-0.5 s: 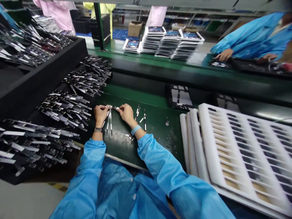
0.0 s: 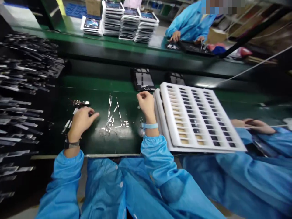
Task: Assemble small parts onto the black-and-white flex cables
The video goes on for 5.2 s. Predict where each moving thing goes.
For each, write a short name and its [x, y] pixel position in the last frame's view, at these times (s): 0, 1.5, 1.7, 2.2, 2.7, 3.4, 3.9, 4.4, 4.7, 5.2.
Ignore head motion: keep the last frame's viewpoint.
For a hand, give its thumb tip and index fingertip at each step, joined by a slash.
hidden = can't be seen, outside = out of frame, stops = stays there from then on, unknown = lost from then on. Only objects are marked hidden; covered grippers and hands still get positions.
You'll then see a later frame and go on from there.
black-and-white flex cable: [114, 113] [114, 110] [120, 119] [115, 126] [112, 126] [111, 128] [116, 108] [107, 86] [102, 75] [102, 75]
left hand: [95, 113]/[93, 113] [114, 96]/[111, 96] [121, 105]/[119, 104] [126, 111]/[124, 108] [126, 111]/[123, 110] [127, 112]/[122, 111] [129, 94]/[123, 92] unknown
right hand: [135, 95]/[136, 96] [139, 99]/[139, 101] [133, 104]/[133, 106] [124, 113]/[125, 114] [123, 113]/[124, 115] [123, 115]/[124, 115] [127, 105]/[127, 101] [162, 125]/[158, 127] [166, 139]/[163, 143] [266, 121]/[256, 123]

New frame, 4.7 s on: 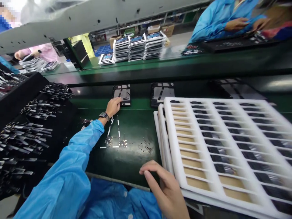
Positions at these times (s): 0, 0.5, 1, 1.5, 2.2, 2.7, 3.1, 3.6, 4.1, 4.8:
black-and-white flex cable: [119, 133] [119, 133] [119, 133] [119, 133] [119, 133] [119, 133] [119, 133] [114, 126] [104, 115] [109, 117]
handful of small black parts: hidden hidden hidden [178, 99] [179, 91] [130, 151] [128, 157] [130, 154] [124, 145] [123, 137]
left hand: [118, 103]/[122, 101] [108, 118]/[110, 115] [80, 149]/[83, 144] [71, 159]/[72, 156] [76, 154]/[78, 152] [102, 144]/[104, 140] [123, 145]/[124, 143] [112, 129]/[115, 130] [100, 114]/[102, 113] [107, 118]/[108, 118]
right hand: [146, 172]/[142, 175] outside [220, 123]/[214, 123] [180, 101]/[176, 99] [179, 98]/[179, 89] [123, 156]/[130, 147] [123, 154]/[127, 151] [127, 149]/[126, 147] [120, 141]/[121, 138] [120, 132]/[122, 133]

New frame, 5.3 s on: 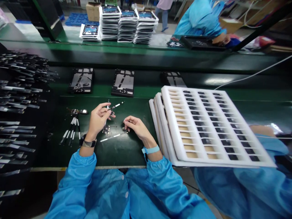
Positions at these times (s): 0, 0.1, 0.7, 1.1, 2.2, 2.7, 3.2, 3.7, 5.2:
black-and-white flex cable: [114, 108] [116, 109] [117, 124] [116, 138] [115, 141] [114, 145] [123, 132] [104, 78] [92, 87]
black-and-white flex cable: [115, 136] [115, 136] [115, 136] [115, 136] [115, 136] [115, 136] [115, 136] [115, 136] [107, 142]
handful of small black parts: [127, 126] [127, 126] [127, 127] [127, 127] [127, 128] [126, 129] [130, 125] [137, 122] hidden
left hand: [113, 111]/[111, 106] [113, 112]/[111, 107] [117, 121]/[117, 119] [122, 124]/[122, 124] [121, 127]/[122, 126] [119, 126]/[121, 124] [117, 113]/[118, 110] [99, 82]/[101, 83] [123, 133]/[125, 128]
right hand: [123, 122]/[125, 122] [124, 122]/[125, 122] [124, 125]/[125, 126] [121, 127]/[123, 128] [121, 129]/[123, 129] [121, 129]/[122, 128] [128, 119]/[127, 118] [135, 113]/[134, 115] [131, 117]/[131, 116]

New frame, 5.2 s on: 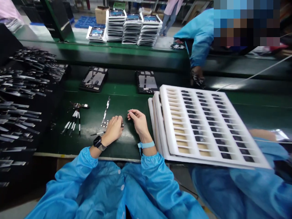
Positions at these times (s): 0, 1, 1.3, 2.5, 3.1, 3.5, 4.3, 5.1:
black-and-white flex cable: [104, 133] [116, 128] [119, 129] [113, 132] [115, 128] [126, 78] [99, 77] [99, 77]
left hand: [121, 128]/[123, 123] [122, 114]/[121, 115] [123, 117]/[121, 115] [122, 122]/[120, 122] [119, 118]/[118, 117] [123, 71]/[122, 69] [110, 96]/[110, 91] [103, 127]/[101, 124]
right hand: [128, 112]/[129, 112] [121, 117]/[123, 119] [122, 117]/[123, 119] [120, 124]/[122, 124] [121, 122]/[120, 120] [129, 112]/[129, 112] [127, 114]/[130, 112] [123, 119]/[125, 116]

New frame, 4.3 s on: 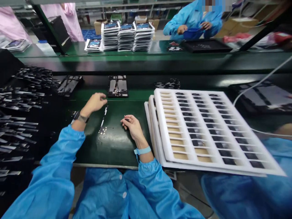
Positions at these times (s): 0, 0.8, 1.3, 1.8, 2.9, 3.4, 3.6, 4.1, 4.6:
black-and-white flex cable: [103, 122] [104, 123] [94, 131] [103, 139] [100, 143] [101, 142] [101, 142] [101, 142] [93, 142]
handful of small black parts: [126, 122] [121, 124] [120, 125] hidden hidden hidden hidden hidden hidden
left hand: [105, 102]/[106, 98] [100, 133]/[99, 130] [94, 128]/[92, 124] [112, 125]/[113, 123] [114, 129]/[115, 127] [114, 129]/[115, 127] [114, 128]/[115, 127] [112, 127]/[112, 126] [101, 127]/[101, 125]
right hand: [122, 119]/[126, 117] [118, 124]/[120, 121] [116, 125]/[118, 123] [116, 123]/[118, 124] [112, 132]/[115, 133] [112, 131]/[115, 131] [112, 131]/[115, 131] [111, 130]/[113, 129] [113, 128]/[115, 126]

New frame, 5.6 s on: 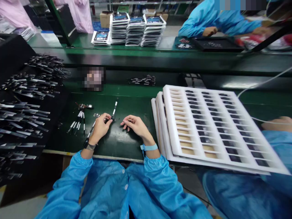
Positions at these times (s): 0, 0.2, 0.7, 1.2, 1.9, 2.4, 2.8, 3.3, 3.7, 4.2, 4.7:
black-and-white flex cable: [114, 111] [110, 114] [115, 126] [118, 127] [118, 127] [117, 128] [119, 127] [121, 125] [121, 124] [151, 106] [134, 81]
left hand: [110, 120]/[111, 118] [107, 117]/[107, 115] [115, 125]/[114, 122] [119, 127]/[116, 125] [119, 128]/[118, 127] [120, 129]/[118, 127] [119, 129]/[119, 128] [121, 129]/[119, 127] [123, 129]/[119, 126] [125, 117]/[121, 115] [130, 69]/[131, 69]
right hand: [123, 121]/[124, 122] [123, 121]/[124, 122] [120, 126]/[121, 127] [118, 128]/[119, 129] [118, 130]/[120, 131] [118, 131]/[120, 131] [119, 132]/[121, 132] [119, 131]/[121, 130] [119, 129]/[121, 129] [128, 118]/[125, 119] [132, 110]/[130, 113]

